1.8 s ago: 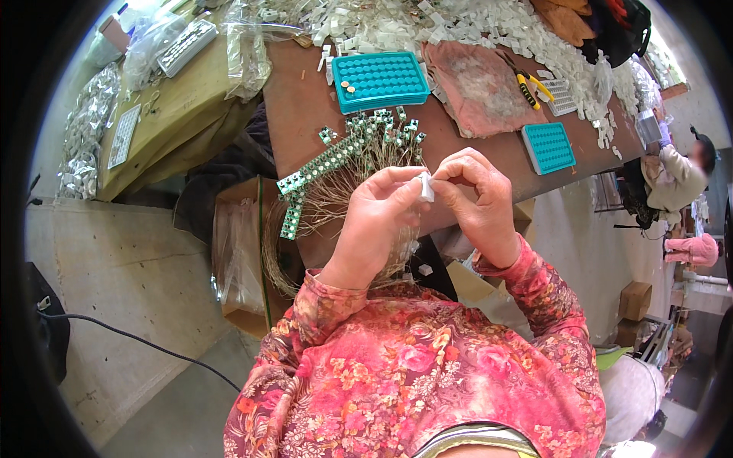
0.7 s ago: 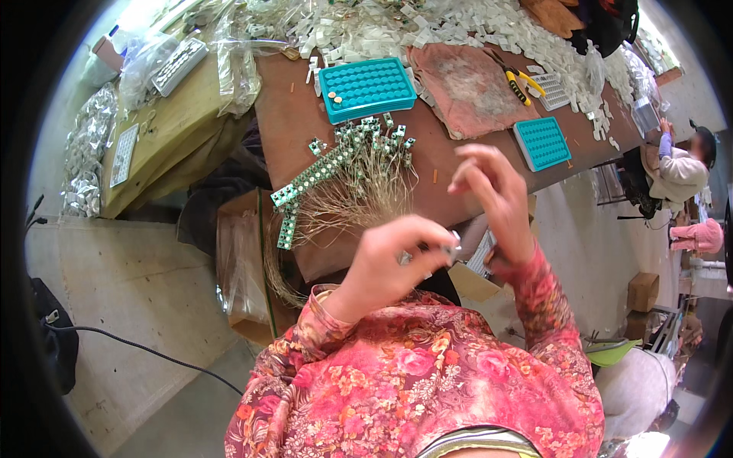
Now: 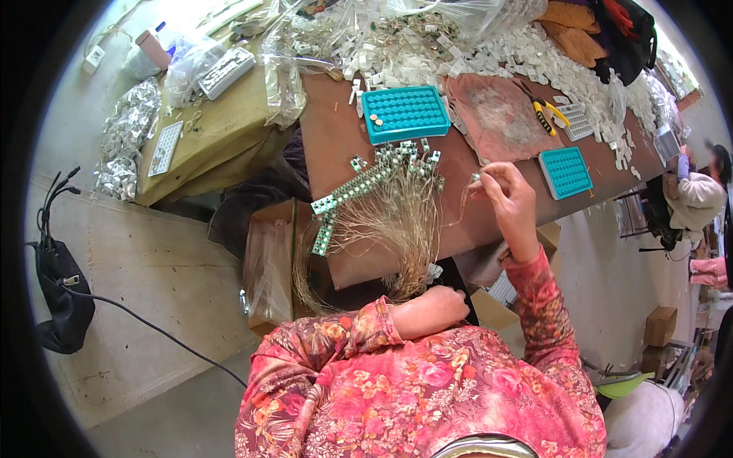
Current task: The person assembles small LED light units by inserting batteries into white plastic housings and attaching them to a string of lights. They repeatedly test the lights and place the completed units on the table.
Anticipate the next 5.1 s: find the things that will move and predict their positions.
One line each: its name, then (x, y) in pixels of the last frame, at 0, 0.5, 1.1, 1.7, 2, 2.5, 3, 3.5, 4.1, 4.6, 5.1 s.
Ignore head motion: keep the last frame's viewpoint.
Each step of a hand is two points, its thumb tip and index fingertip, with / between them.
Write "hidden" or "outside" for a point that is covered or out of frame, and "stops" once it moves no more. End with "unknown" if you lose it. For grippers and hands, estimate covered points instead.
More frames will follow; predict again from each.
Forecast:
white plastic LED housing: hidden hidden (336, 102) (424, 181) (444, 186) (439, 193) (441, 199) (433, 191) (434, 199) (423, 189) (420, 187)
small circuit board with LED wire: (475, 179) (487, 178) (483, 180) (460, 190) (456, 188) (453, 199) (442, 211) hidden hidden hidden hidden
left hand: (452, 319)/(451, 314) (357, 110)/(358, 104) (333, 100)/(339, 95) (422, 167)/(416, 171) (434, 197)/(436, 186) (430, 206)/(430, 194) (440, 222)/(433, 207) (429, 210)/(423, 200) (427, 212)/(421, 204) (416, 198)/(414, 194) (417, 199)/(410, 193)
right hand: (483, 175)/(481, 172) (503, 181)/(490, 164) (495, 182)/(481, 166) (470, 188)/(457, 185) (466, 189)/(456, 188) (464, 197)/(452, 199) (454, 218)/(454, 219) (453, 218)/(447, 221) (458, 219)/(452, 226) (437, 245)/(436, 248) (436, 217)/(433, 218)

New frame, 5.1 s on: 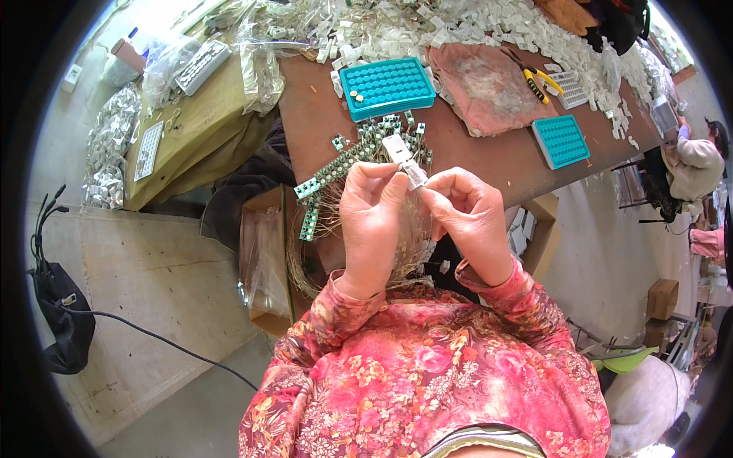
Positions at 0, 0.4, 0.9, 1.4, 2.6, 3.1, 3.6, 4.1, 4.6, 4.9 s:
white plastic LED housing: (404, 161) (409, 165) (399, 161) (394, 144) (395, 147) (393, 145) (399, 146) (406, 149) stops
left hand: (402, 175)/(395, 169) (398, 172)/(403, 168) (383, 167)/(396, 165) (383, 158)/(383, 152) (385, 160)/(384, 153) (384, 160)/(384, 151) (391, 162)/(388, 151) (397, 162)/(398, 153) stops
right hand: (425, 193)/(421, 194) (422, 202)/(422, 199) (431, 192)/(428, 179) (363, 90)/(359, 84) (366, 99)/(360, 96) (376, 97)/(375, 89) (411, 152)/(408, 143) (419, 152)/(419, 144) (417, 160)/(410, 154) (402, 103)/(387, 55)

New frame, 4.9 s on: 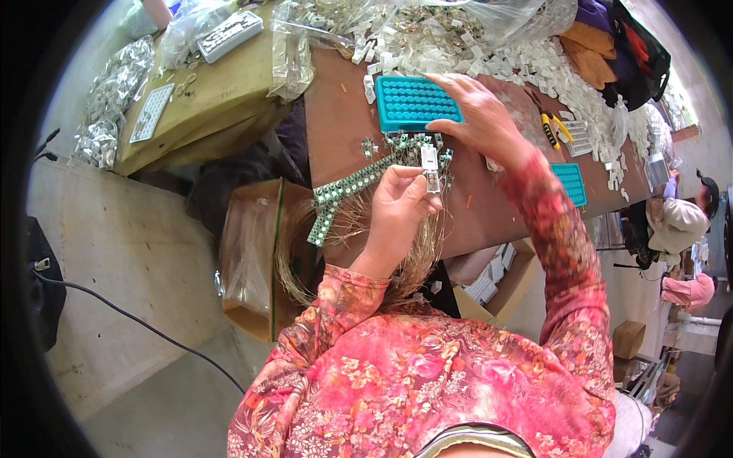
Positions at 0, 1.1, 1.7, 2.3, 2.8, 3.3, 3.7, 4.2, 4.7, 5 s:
white plastic LED housing: (431, 169) (425, 171) (420, 170) (427, 169) (424, 168) (425, 168) (431, 170) (437, 177) (445, 180) (453, 200)
teal battery tray: (418, 101) (525, 70) (565, 184) stops
left hand: (419, 178)/(419, 171) (413, 180)/(415, 173) (406, 180)/(409, 171) (412, 181)/(415, 172) (411, 180)/(413, 171) (413, 179)/(414, 170) (420, 178)/(421, 171) (427, 182)/(429, 178) (429, 186)/(437, 178) (438, 193)/(450, 182)
right hand: (434, 124)/(432, 74) (551, 74)/(542, 67) (575, 207)/(569, 193) (571, 174)/(568, 159) (445, 89)/(443, 84) (447, 88)/(449, 82) (442, 175)/(445, 166) (443, 188)/(444, 178) (468, 179)/(465, 157) (457, 195)/(463, 180)

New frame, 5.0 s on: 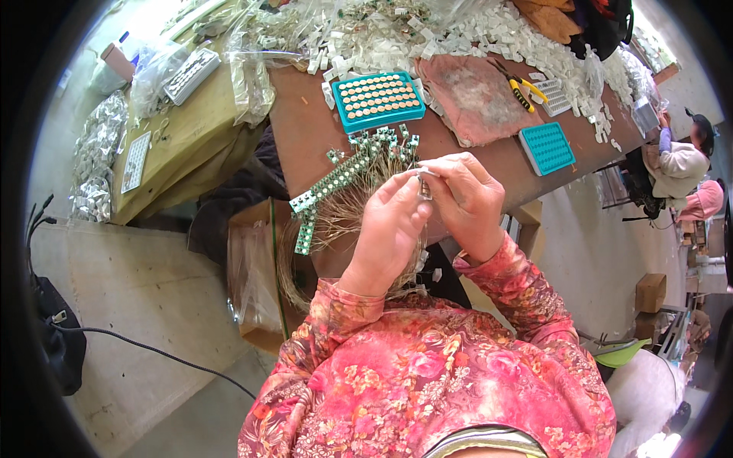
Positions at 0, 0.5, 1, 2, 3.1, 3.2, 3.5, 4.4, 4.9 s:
white plastic LED housing: (423, 184) (423, 191) (416, 186) (419, 181) (442, 191) (443, 190) (440, 196) (416, 190) (409, 191)
left hand: (406, 181)/(417, 168) (403, 185)/(420, 173) (397, 184)/(406, 174) (401, 181)/(406, 169) (429, 185)/(437, 174) (429, 184)/(438, 174) (428, 188)/(436, 178) (406, 180)/(414, 172) (389, 178)/(396, 168)
right hand: (425, 179)/(426, 162) (423, 197)/(422, 179) (464, 190)/(466, 167) (472, 144)/(464, 138) (451, 189)/(454, 182) (453, 188)/(456, 182) (450, 191)/(453, 186) (435, 191)/(435, 183) (428, 200)/(434, 192)

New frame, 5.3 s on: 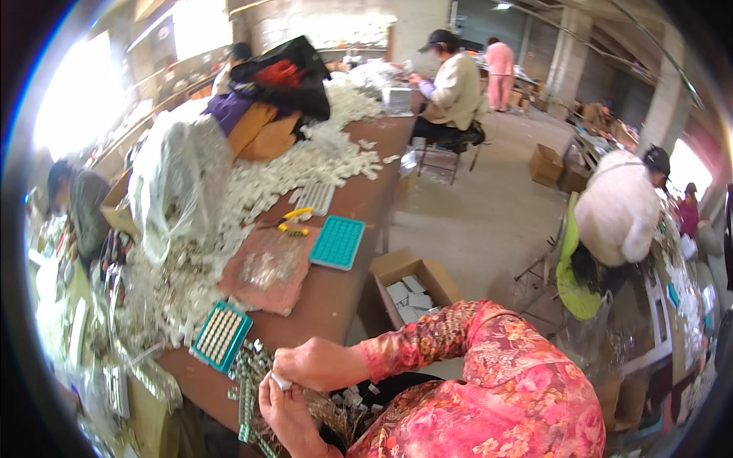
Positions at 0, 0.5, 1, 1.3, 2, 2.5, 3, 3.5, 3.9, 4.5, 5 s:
white plastic LED housing: (281, 380) (277, 391) (391, 402) hidden hidden hidden hidden hidden hidden hidden hidden
small circuit board with LED wire: hidden hidden hidden hidden (294, 340) (308, 332) (301, 345) (286, 365) (287, 371) (298, 379) hidden
white plastic LED housing: hidden hidden hidden hidden hidden hidden (181, 343) (264, 377) (273, 377) (293, 374) (281, 376)
left hand: (269, 382)/(271, 371) (272, 398)/(266, 389) (392, 404)/(387, 396) (399, 397)/(396, 394) (354, 438)/(348, 426) (182, 349)/(174, 344) (177, 352)/(173, 352) (269, 384)/(263, 385) (279, 387)/(269, 386) (300, 385)/(290, 382) (289, 383)/(283, 382)
right hand: (288, 378)/(289, 373) (317, 344)/(314, 343) (342, 317)/(341, 316) (354, 311)/(353, 312) (294, 345)/(295, 335) (311, 334)/(303, 327) (306, 340)/(295, 337) (289, 359)/(283, 363) (291, 364)/(286, 368) (302, 374)/(305, 373) (301, 378)/(304, 380)

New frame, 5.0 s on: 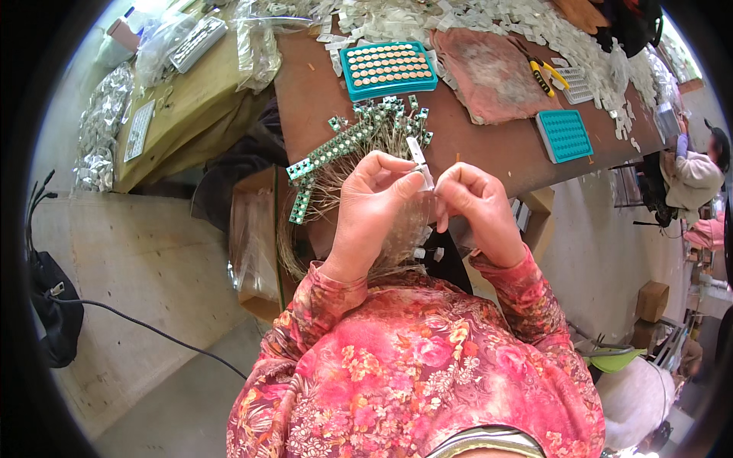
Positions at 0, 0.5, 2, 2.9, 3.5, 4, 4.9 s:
white plastic LED housing: (420, 164) (413, 164) (411, 160) (376, 159) (404, 141) (401, 140) (400, 136)
left hand: (419, 178)/(414, 169) (413, 174)/(406, 169) (406, 170)/(402, 165) (370, 176)/(383, 162) (389, 152)/(395, 139) (386, 150)/(392, 139) (383, 148)/(391, 138)
right hand: (437, 188)/(432, 191) (434, 198)/(429, 203) (426, 197)/(433, 192) (478, 188)/(482, 174) (434, 55)/(431, 49) (423, 51)/(425, 48) (420, 49)/(421, 44)

